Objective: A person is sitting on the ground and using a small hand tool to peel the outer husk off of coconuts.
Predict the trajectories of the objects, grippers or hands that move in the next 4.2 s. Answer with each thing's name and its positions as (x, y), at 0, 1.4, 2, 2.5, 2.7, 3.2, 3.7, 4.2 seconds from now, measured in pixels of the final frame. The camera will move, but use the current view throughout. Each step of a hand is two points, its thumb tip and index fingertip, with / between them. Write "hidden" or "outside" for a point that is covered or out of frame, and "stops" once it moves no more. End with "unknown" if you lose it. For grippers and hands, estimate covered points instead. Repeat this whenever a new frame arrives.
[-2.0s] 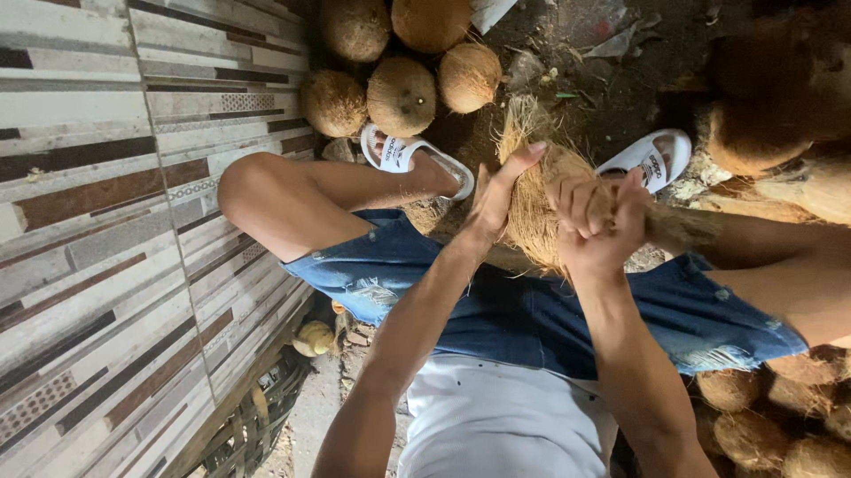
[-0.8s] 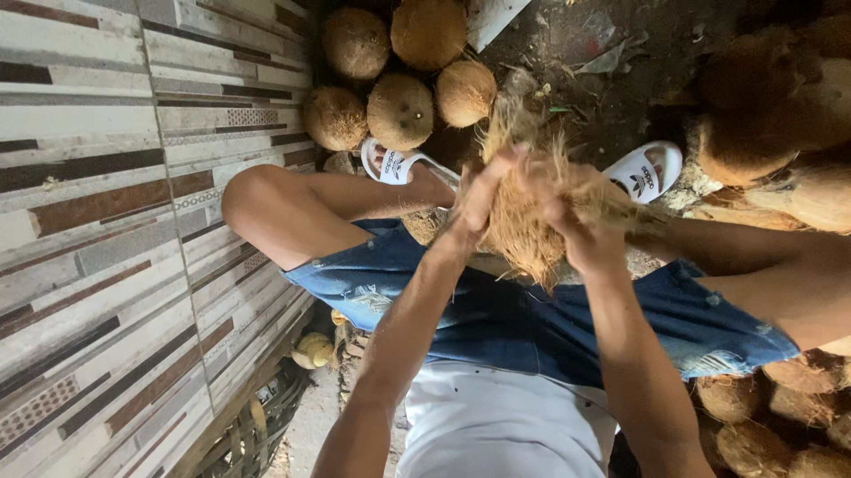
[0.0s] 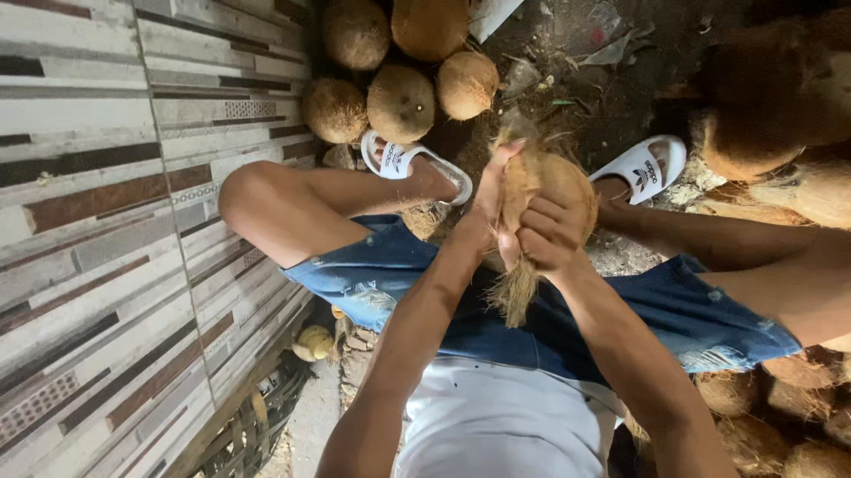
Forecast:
round brown coconut with a small sprout: (551, 199) (510, 189) (521, 194) (539, 187) (529, 166) (522, 183) (487, 155) (473, 161)
small strip of coconut husk: (520, 266) (520, 223) (533, 234) (544, 268) (552, 253) (543, 259) (633, 312) (579, 163)
left hand: (518, 144)/(531, 168) (510, 148)/(483, 156) (512, 141)/(506, 159) (469, 140)/(501, 123) (454, 105)/(479, 108) (447, 138)/(492, 108) (426, 119)/(433, 130) (468, 134)/(458, 168)
right hand: (513, 233)/(530, 250) (506, 218)/(532, 239) (524, 230)/(544, 251) (529, 253)/(560, 278) (514, 238)/(539, 257) (504, 250)/(539, 280) (584, 297)/(600, 325) (556, 175)/(556, 174)

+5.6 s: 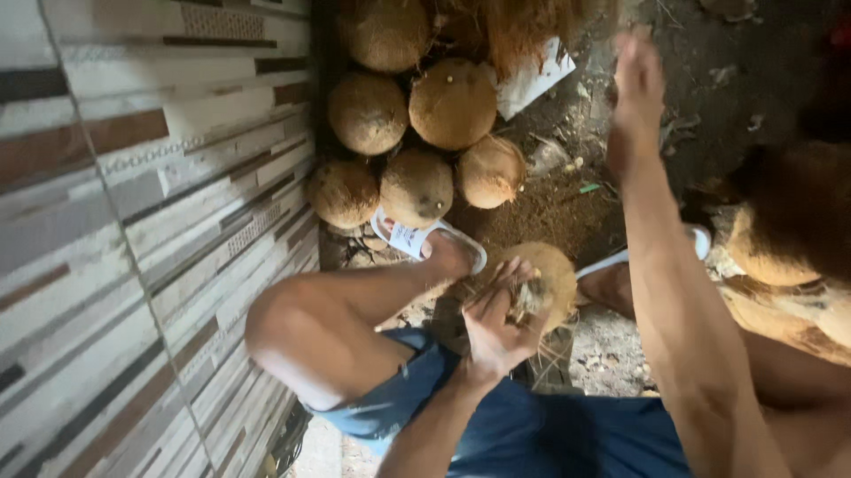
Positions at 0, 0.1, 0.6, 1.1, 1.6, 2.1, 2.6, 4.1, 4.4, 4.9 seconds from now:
round brown coconut with a small sprout: (535, 285) (538, 294) (563, 330) (587, 411) (561, 371) (586, 407) (550, 387) (545, 380) (544, 382) (546, 372)
long thick strip of coconut husk: hidden hidden hidden (661, 380) (576, 326) (684, 381) (637, 417) (616, 371) (615, 361) (613, 343)
left hand: (547, 302)/(529, 278) (547, 306)/(527, 278) (555, 357)/(535, 373) (503, 380)/(537, 322) (517, 348)/(555, 319) (495, 416)/(524, 339) (511, 332)/(527, 309) (510, 336)/(532, 308) (518, 354)/(536, 309) (517, 345)/(530, 307)
right hand: (633, 52)/(613, 48) (621, 132)/(589, 125) (613, 289)/(568, 272) (612, 377)/(617, 328) (651, 428)/(663, 372) (645, 397)/(715, 383) (614, 423)/(667, 412) (680, 373)/(629, 337) (669, 344)/(624, 340) (665, 332)/(652, 308)

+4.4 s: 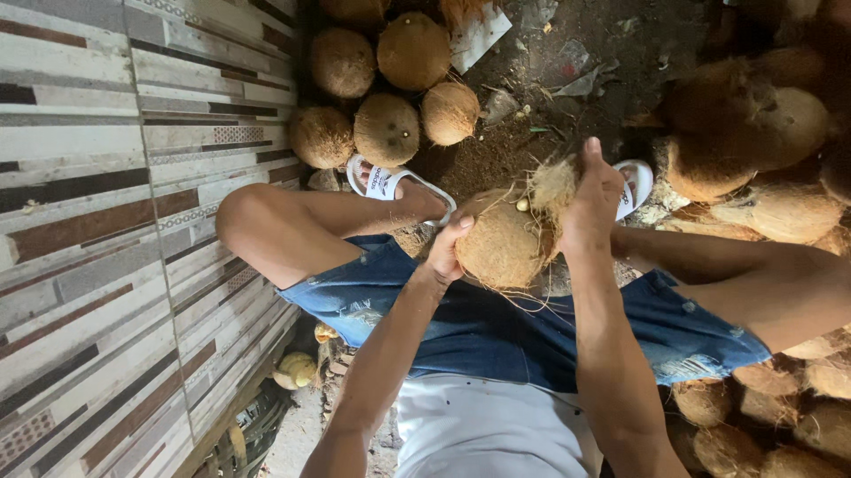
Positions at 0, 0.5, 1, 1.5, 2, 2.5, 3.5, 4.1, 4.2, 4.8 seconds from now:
round brown coconut with a small sprout: (503, 242) (505, 241) (505, 235) (499, 249) (507, 249) (510, 247) (521, 217) (523, 221) (524, 230) (518, 231)
long thick strip of coconut husk: (556, 193) (556, 191) (559, 192) (566, 231) (576, 229) (568, 214) (597, 204) (600, 233) (609, 234) (515, 202)
left hand: (478, 221)/(494, 195) (477, 218)/(488, 197) (481, 225)/(496, 188) (485, 231)/(504, 201) (487, 219)/(503, 208) (480, 217)/(507, 213) (482, 192)/(497, 177) (513, 218)/(500, 180) (511, 208)/(510, 192) (506, 214)/(495, 202)
right hand: (592, 154)/(561, 175) (590, 152)/(585, 159) (574, 169)/(564, 157) (586, 218)/(558, 222) (658, 170)/(632, 229) (580, 180)/(567, 151) (587, 180)/(582, 196) (530, 228)/(542, 235) (525, 232)/(542, 223) (500, 274)/(544, 159)

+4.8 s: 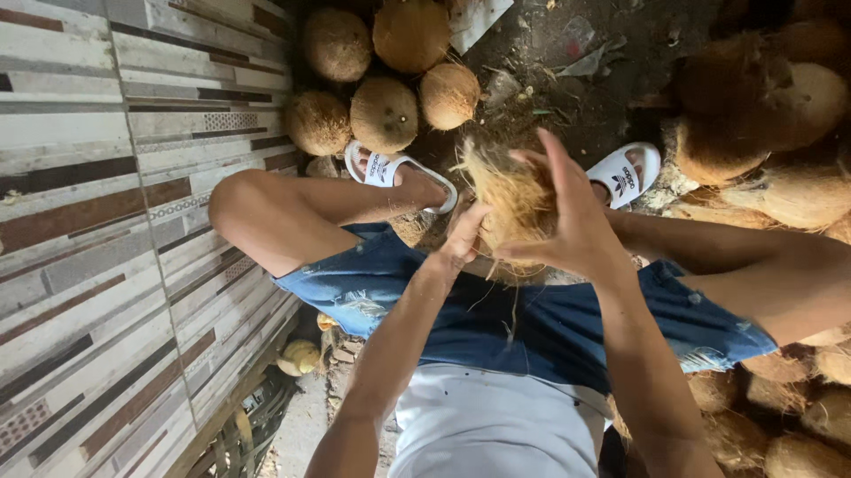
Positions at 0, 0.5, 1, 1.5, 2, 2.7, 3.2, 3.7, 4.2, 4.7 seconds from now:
round brown coconut with a small sprout: (516, 219) (519, 219) (525, 205) (521, 202) (517, 198) (522, 198) (523, 188) (509, 185) (507, 187) (516, 192)
long thick strip of coconut husk: (508, 189) (581, 212) (647, 162) (625, 184) (565, 171) (657, 170) (511, 238) (486, 284) (458, 248) (471, 263)
left hand: (503, 202)/(493, 189) (493, 178)/(514, 180) (481, 161)/(523, 175) (516, 199)/(490, 176) (502, 189)/(489, 180) (493, 170)/(524, 175) (486, 245)/(519, 202) (494, 211)/(497, 193) (480, 195)/(473, 194) (490, 179)/(475, 196)
right hand: (492, 263)/(538, 143) (557, 225)/(557, 200) (644, 191)/(630, 176) (569, 191)/(607, 170) (507, 216)/(535, 190) (584, 212)/(605, 203) (513, 232)/(523, 246) (481, 281)/(501, 260) (470, 272)/(468, 247) (473, 267)/(496, 269)

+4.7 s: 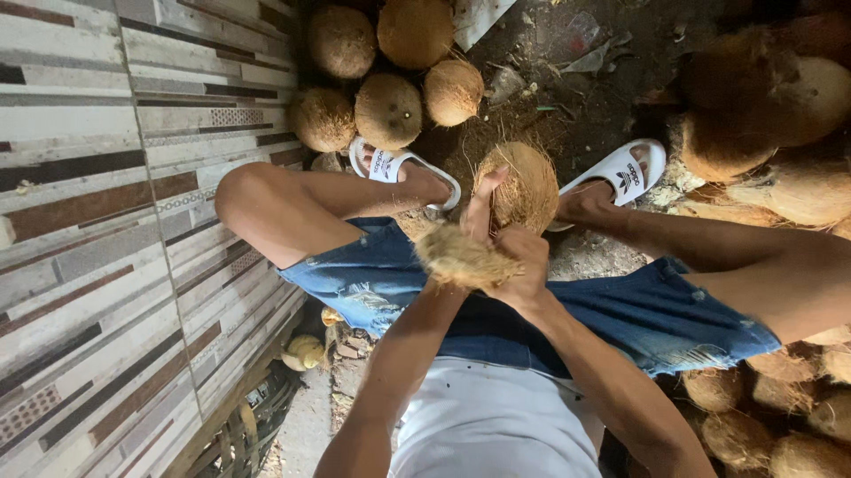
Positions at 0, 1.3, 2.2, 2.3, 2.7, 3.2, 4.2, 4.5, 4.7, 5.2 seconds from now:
round brown coconut with a small sprout: (516, 187) (507, 179) (484, 163) (468, 159) (486, 161) (495, 172) (460, 79) (468, 69) (489, 47) (479, 19)
long thick strip of coconut husk: (468, 258) (604, 156) (593, 183) (596, 218) (576, 157) (549, 139) outside outside stops
left hand: (489, 175)/(475, 192) (475, 164)/(491, 178) (457, 150)/(477, 163) (441, 149)/(462, 157) (433, 155)/(481, 143) (456, 160)/(484, 162) (449, 57)/(406, 68) (473, 49)/(434, 48) (499, 40)/(456, 16) (475, 53)/(455, 16)
right hand: (470, 261)/(493, 263) (578, 202)/(577, 229) (547, 250)/(585, 232) (550, 266)/(594, 238) (579, 197)/(580, 185) (553, 170)/(573, 143) outside outside outside/(519, 11) (453, 4)/outside

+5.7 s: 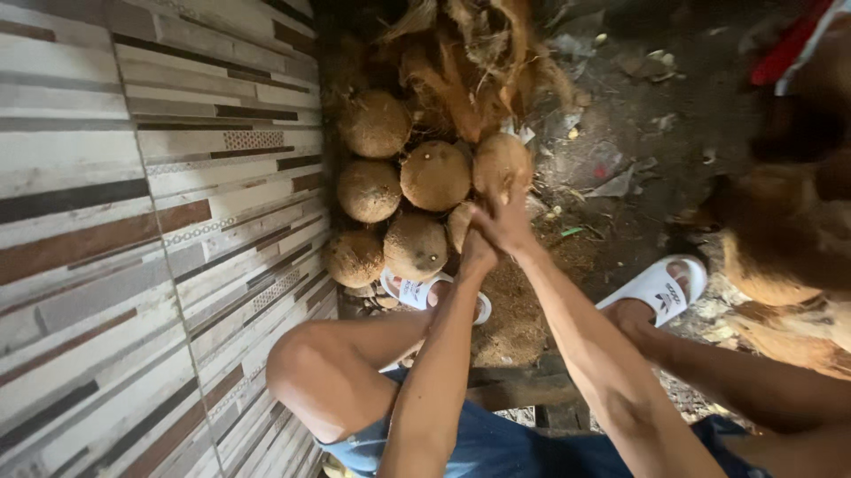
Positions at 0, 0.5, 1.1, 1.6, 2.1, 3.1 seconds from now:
round brown coconut: (824, 69) (824, 69) (824, 69) (836, 63) (792, 73) (759, 107)
left hand: (516, 241)/(489, 206) (521, 276)/(512, 262) (672, 249)/(644, 218) outside/(832, 162) outside (594, 290)/(574, 263)
right hand: (460, 212)/(486, 172) (490, 259)/(490, 237) (664, 200)/(674, 187) (825, 94)/outside (807, 92)/outside outside

